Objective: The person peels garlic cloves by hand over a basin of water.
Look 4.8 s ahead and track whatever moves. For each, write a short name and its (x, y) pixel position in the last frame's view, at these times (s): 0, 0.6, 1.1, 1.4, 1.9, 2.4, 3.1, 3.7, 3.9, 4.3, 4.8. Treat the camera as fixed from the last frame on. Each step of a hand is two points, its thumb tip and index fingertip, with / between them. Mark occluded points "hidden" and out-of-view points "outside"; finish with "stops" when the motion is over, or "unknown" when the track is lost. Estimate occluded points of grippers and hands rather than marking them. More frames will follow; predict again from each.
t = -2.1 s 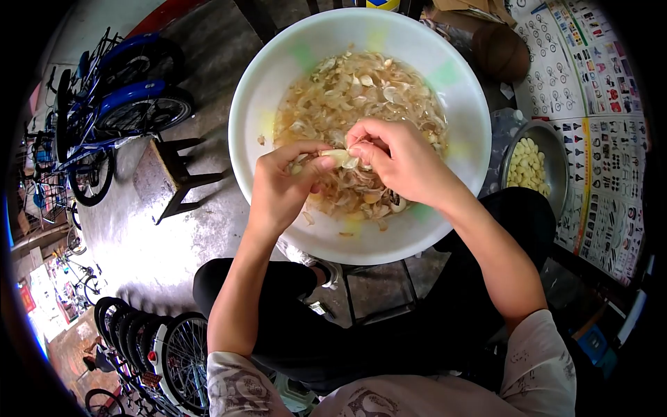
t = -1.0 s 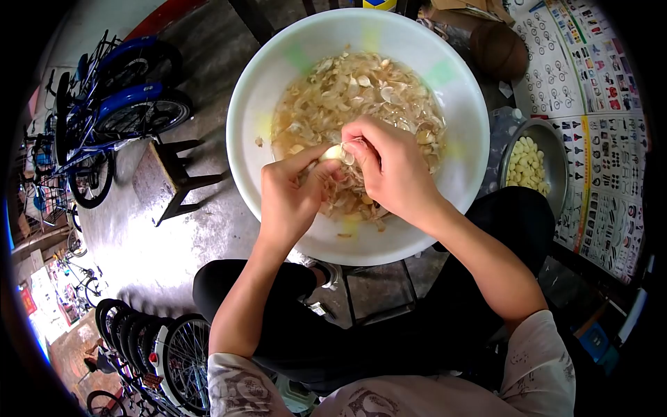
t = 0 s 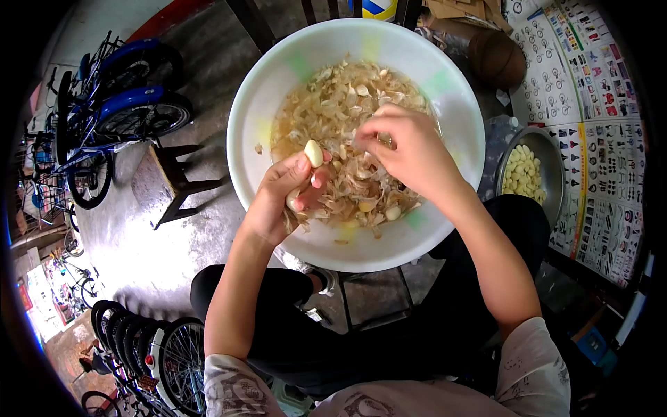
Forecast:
pale garlic clove: (314, 153) (330, 159) (336, 160) (330, 158) (314, 145) (305, 142) (307, 140) (325, 153) (328, 155) (327, 155) (321, 158)
small metal tool with ring: hidden hidden hidden (389, 216) (386, 199) (339, 195) (330, 148) (357, 149) (357, 152) (350, 158) (340, 166)
left hand: (304, 154)/(328, 161) (332, 170)/(325, 154) (331, 173)/(324, 157) (340, 169)/(335, 152) (320, 152)/(318, 140) (307, 147)/(313, 142) (309, 146)/(313, 138) (325, 158)/(330, 150) (327, 161)/(333, 162) (326, 168)/(330, 157) (326, 174)/(330, 155)
right hand: (369, 138)/(364, 133) (381, 155)/(379, 151) (337, 166)/(335, 156) (341, 154)/(334, 168) (361, 148)/(353, 157) (338, 193)/(328, 173) (358, 136)/(341, 144) (350, 152)/(348, 142) (349, 159)/(346, 147) (351, 162)/(347, 153) (356, 160)/(332, 154)

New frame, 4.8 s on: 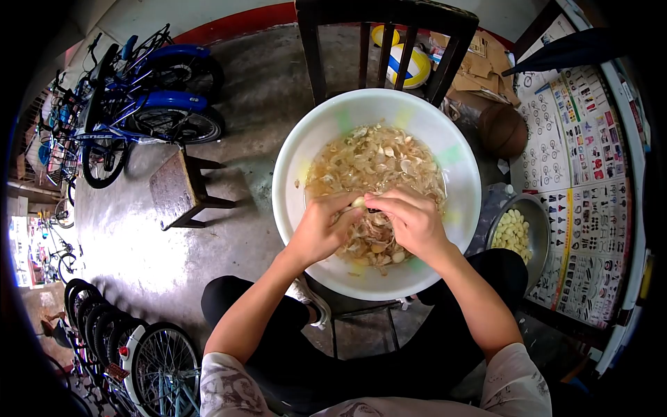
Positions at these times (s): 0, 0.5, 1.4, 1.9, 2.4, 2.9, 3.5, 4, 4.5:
pale garlic clove: (359, 201) (359, 205) (359, 204) (348, 193) (354, 197) (348, 194) (385, 195) (412, 195) (520, 229)
small metal tool with ring: (374, 210) (375, 211) (393, 182) (386, 185) (388, 189) (389, 191) (390, 202) (390, 212) (390, 212)
left hand: (361, 214)/(365, 200) (355, 219)/(360, 202) (357, 209)/(365, 202) (347, 198)/(353, 191) (354, 201)/(357, 196) (347, 199)/(352, 196) (359, 209)/(355, 200) (328, 178)/(342, 186) (327, 188)/(340, 184)
right hand: (386, 207)/(371, 199) (383, 209)/(370, 203) (387, 186)/(378, 180) (386, 185)/(380, 174) (382, 217)/(373, 202) (390, 192)/(392, 194) (359, 201)/(354, 201) (406, 200)/(407, 201) (539, 204)/(550, 192)

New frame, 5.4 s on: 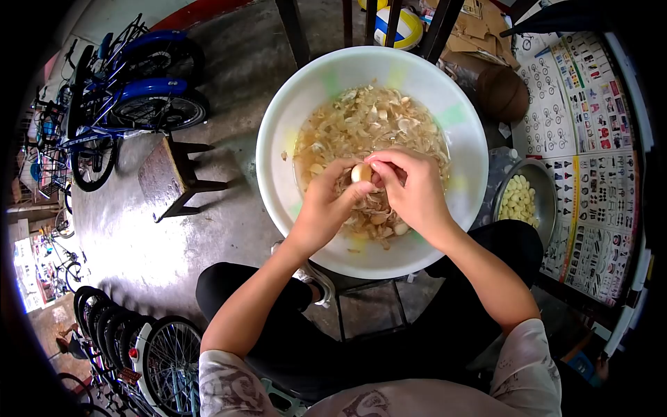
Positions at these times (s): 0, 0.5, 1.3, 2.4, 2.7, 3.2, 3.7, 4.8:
plump garlic clove: (361, 173) (350, 168) (354, 177) (339, 167) (341, 166) (344, 168) (348, 176) (354, 181)
small metal tool with ring: hidden hidden hidden (380, 177) (386, 162) (367, 169) (368, 181) (372, 186)
left hand: (365, 178)/(368, 166) (354, 174)/(358, 165) (354, 186)/(360, 176) (339, 166)/(348, 172) (341, 165)/(352, 169) (346, 167)/(354, 177) (355, 181)/(355, 170) (358, 185)/(362, 187)
right hand: (374, 169)/(369, 162) (374, 183)/(364, 163) (369, 191)/(365, 182) (389, 185)/(390, 178) (397, 168)/(391, 153) (371, 175)/(365, 165) (379, 177)/(361, 169) (380, 183)/(378, 176)

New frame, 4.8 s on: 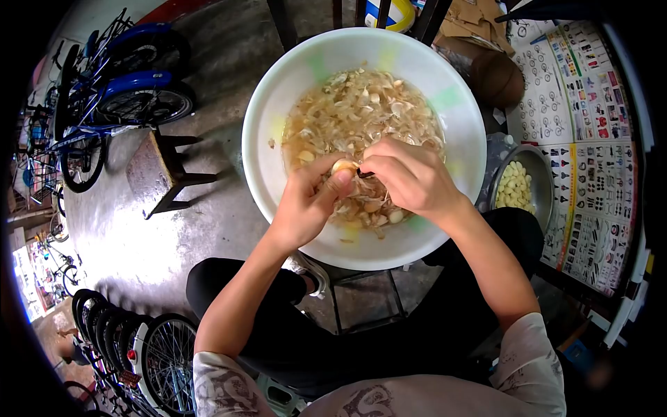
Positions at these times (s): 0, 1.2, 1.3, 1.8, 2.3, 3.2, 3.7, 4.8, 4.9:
plump garlic clove: (345, 168) (336, 147) (336, 146) hidden hidden (346, 170) (354, 158) stops
small metal tool with ring: (365, 172) (369, 150) (369, 147) (388, 137) (385, 141) (362, 182) hidden (390, 156) (389, 154)
left hand: (349, 171)/(354, 173) (340, 153)/(334, 137) (339, 153)/(334, 136) (324, 157)/(329, 168) (330, 151)/(340, 166) (330, 157)/(334, 130) (315, 146)/(324, 138) (356, 160)/(353, 150) (355, 160)/(351, 154)
right hand: (373, 168)/(371, 162) (364, 148)/(368, 139) (366, 147)/(369, 137) (385, 135)/(390, 128) (382, 142)/(380, 134) (341, 183)/(356, 186) (348, 168)/(364, 182) (375, 156)/(391, 163) (385, 160)/(396, 157)

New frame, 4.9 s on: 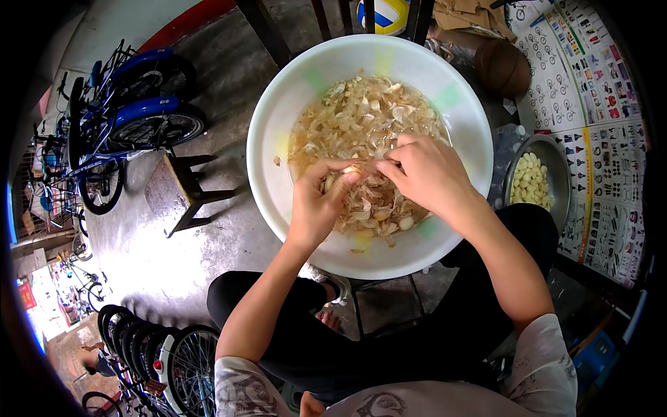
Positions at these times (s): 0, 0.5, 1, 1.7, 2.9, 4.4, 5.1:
plump garlic clove: (351, 170) (352, 166) (352, 167) hidden (319, 160) (343, 175) (335, 172)
small metal tool with ring: (389, 163) (383, 151) (376, 139) (360, 152) (369, 169) hidden (354, 160)
left hand: (355, 172)/(351, 166) (355, 168)/(346, 170) (357, 170)/(348, 165) (357, 185)/(357, 169) (315, 159)/(327, 147) (348, 174)/(355, 179) (337, 169)/(346, 175)
right hand: (386, 169)/(398, 164) (392, 178)/(389, 170) (378, 166)/(379, 163) (373, 182)/(371, 173) (375, 191)/(378, 190) (359, 172)/(366, 170) (354, 184)/(363, 182)

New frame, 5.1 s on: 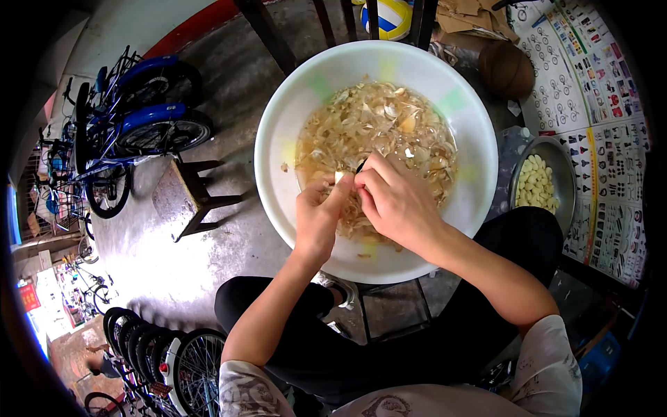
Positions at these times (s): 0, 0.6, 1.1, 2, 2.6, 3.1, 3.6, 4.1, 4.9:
plump garlic clove: (342, 178) (309, 159) (346, 171) (354, 185) (355, 193) (350, 194) (319, 170) (342, 184) (359, 194)
small metal tool with ring: (361, 166) (385, 168) (372, 149) (364, 157) (370, 162) (362, 168) (373, 166) (368, 154) (374, 165)
left hand: (344, 175)/(352, 181) (304, 155)/(320, 155) (345, 173)/(362, 180) (356, 188)/(369, 187) (357, 195)/(368, 194) (354, 198)/(366, 197) (315, 168)/(331, 158) (341, 190)/(354, 178) (365, 202)/(373, 193)
right hand: (361, 189)/(369, 188) (390, 187)/(387, 184) (370, 176)/(362, 165) (366, 189)/(368, 178) (372, 190)/(370, 186) (369, 191)/(366, 189) (365, 189)/(377, 187) (361, 189)/(355, 172) (370, 195)/(372, 188)

